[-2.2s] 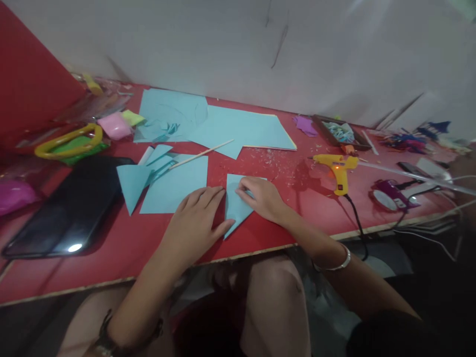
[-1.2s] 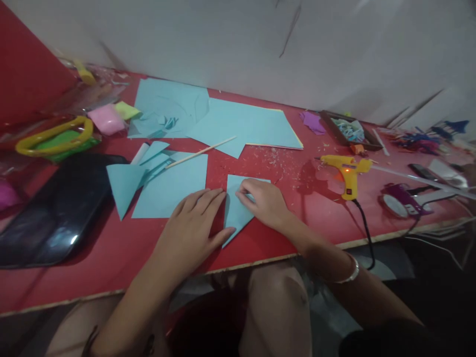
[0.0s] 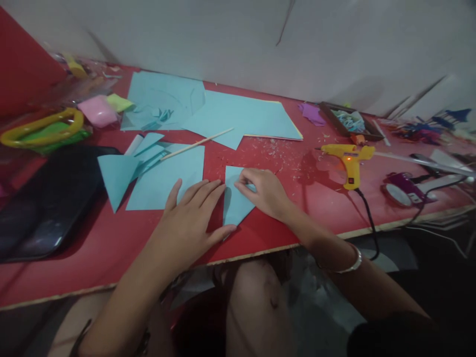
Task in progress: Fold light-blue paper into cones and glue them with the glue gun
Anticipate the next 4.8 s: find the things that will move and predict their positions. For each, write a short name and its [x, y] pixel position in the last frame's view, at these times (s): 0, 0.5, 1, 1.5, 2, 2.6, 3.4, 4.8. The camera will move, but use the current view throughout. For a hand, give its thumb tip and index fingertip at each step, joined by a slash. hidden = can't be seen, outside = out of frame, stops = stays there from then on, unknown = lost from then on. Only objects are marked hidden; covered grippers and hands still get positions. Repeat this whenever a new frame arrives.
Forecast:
left hand: [232, 223]/[226, 188] [231, 222]/[226, 189] [229, 222]/[227, 191] [231, 225]/[232, 204] [231, 228]/[236, 203] [228, 234]/[236, 201] [225, 236]/[235, 199] [217, 239]/[230, 188]
right hand: [236, 182]/[242, 188] [236, 182]/[242, 188] [236, 182]/[242, 187] [236, 181]/[242, 188] [235, 181]/[242, 188] [237, 181]/[238, 183] [249, 240]/[228, 235] [259, 223]/[246, 203]

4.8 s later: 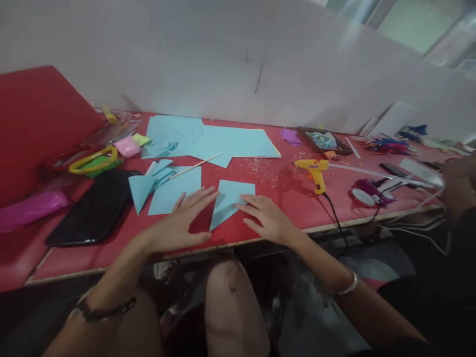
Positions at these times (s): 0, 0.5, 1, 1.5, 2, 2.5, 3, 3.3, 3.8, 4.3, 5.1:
light-blue folded paper sheet: [230, 200] [230, 203] [238, 217] [230, 231] [228, 222] [230, 217] [228, 225] [229, 218] [227, 218] [227, 217] [230, 223]
left hand: [212, 232]/[221, 195] [224, 240]/[221, 213] [229, 247]/[240, 222] [199, 236]/[224, 233] [212, 236]/[211, 238] [214, 233]/[206, 240] [213, 236]/[216, 235] [216, 233]/[210, 236] [210, 228]/[195, 241] [201, 230]/[216, 217] [209, 242]/[215, 240]
right hand: [244, 221]/[235, 207] [240, 231]/[236, 207] [247, 245]/[238, 226] [248, 245]/[234, 230] [242, 231]/[238, 233] [239, 227]/[243, 228] [241, 235]/[236, 232] [235, 229]/[237, 227] [233, 225]/[238, 227] [233, 225]/[234, 224] [249, 237]/[237, 235]

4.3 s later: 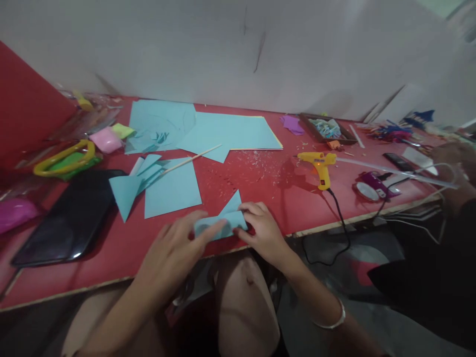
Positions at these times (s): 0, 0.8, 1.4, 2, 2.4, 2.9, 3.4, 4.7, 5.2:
light-blue folded paper sheet: [225, 220] [229, 225] [228, 221] [230, 218] [227, 219] [225, 218] [224, 218] [209, 234] [195, 208]
left hand: [198, 236]/[214, 221] [207, 247]/[213, 246] [212, 236]/[198, 245] [202, 243]/[229, 236] [192, 251]/[215, 241] [187, 273]/[208, 242] [187, 275]/[206, 244] [204, 239]/[199, 242] [165, 205]/[155, 219]
right hand: [232, 228]/[234, 227] [249, 240]/[238, 239] [236, 230]/[243, 234] [236, 229]/[244, 233] [237, 226]/[242, 233] [253, 216]/[254, 220] [220, 258]/[212, 240] [217, 234]/[211, 232] [257, 178]/[251, 186]

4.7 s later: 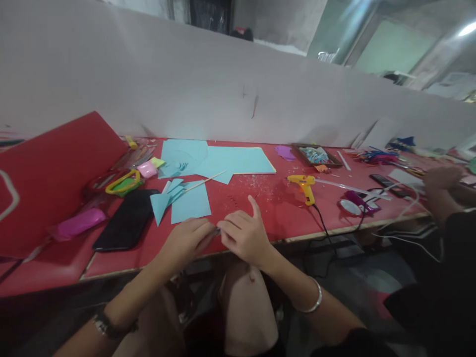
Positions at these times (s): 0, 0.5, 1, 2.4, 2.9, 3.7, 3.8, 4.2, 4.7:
light-blue folded paper sheet: [219, 230] [210, 212] [226, 224] hidden [213, 221] [221, 220] [225, 217] [230, 190] [208, 207]
left hand: [215, 231]/[211, 237] [194, 208]/[185, 219] [214, 198]/[209, 206] unknown
right hand: [224, 229]/[220, 229] [251, 194]/[248, 199] [218, 205]/[223, 213] [244, 200]/[243, 205] [219, 211]/[225, 214] [224, 200]/[233, 211] [228, 197]/[237, 209] [244, 187]/[241, 193] [217, 224]/[219, 211]

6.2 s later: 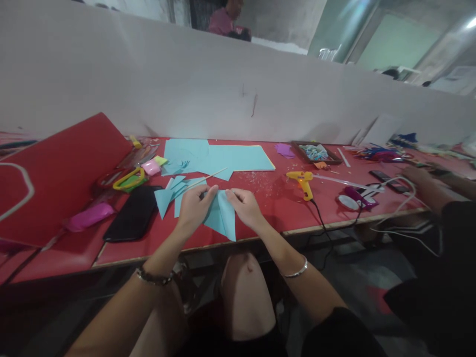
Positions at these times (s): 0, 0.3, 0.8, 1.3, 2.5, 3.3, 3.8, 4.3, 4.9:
light-blue folded paper sheet: [221, 214] [220, 214] [228, 211] [234, 212] [230, 212] [234, 218] [222, 214] stops
light-blue paper strip offcut: hidden hidden hidden hidden [243, 211] [246, 203] [203, 174] [179, 157] [179, 157]
left hand: [216, 187]/[210, 201] [217, 188]/[210, 202] [217, 208]/[220, 195] [226, 215]/[232, 207] [227, 216]/[232, 206] [235, 209]/[233, 205] [199, 173]/[198, 183] [178, 158]/[174, 155] [177, 172]/[178, 169]
right hand: [227, 190]/[237, 204] [227, 192]/[237, 205] [233, 191]/[243, 202] [237, 200]/[236, 192] [249, 215]/[249, 196] [251, 208]/[252, 195] [236, 216]/[233, 200] [237, 216]/[232, 204] [238, 217]/[232, 206]

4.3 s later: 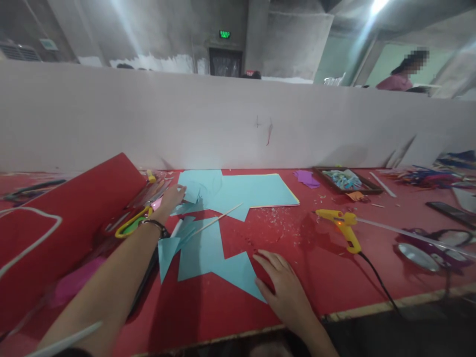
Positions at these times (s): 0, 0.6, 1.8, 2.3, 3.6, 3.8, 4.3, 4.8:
light-blue folded paper sheet: [239, 274] [239, 274] [238, 274] [239, 269] [251, 289] [248, 288] [247, 284] [245, 284]
left hand: [190, 193]/[187, 189] [188, 208]/[190, 205] [222, 282]/[227, 259] [224, 285]/[229, 278] [237, 317]/[253, 305] [233, 314]/[247, 305] [233, 293]/[229, 301] [230, 288]/[225, 303]
right hand: [259, 277]/[252, 257] [260, 279]/[252, 260] [251, 294]/[248, 264] [258, 287]/[249, 274] [276, 308]/[261, 302] [270, 307]/[263, 311] [262, 282]/[268, 297] [259, 275]/[266, 291]

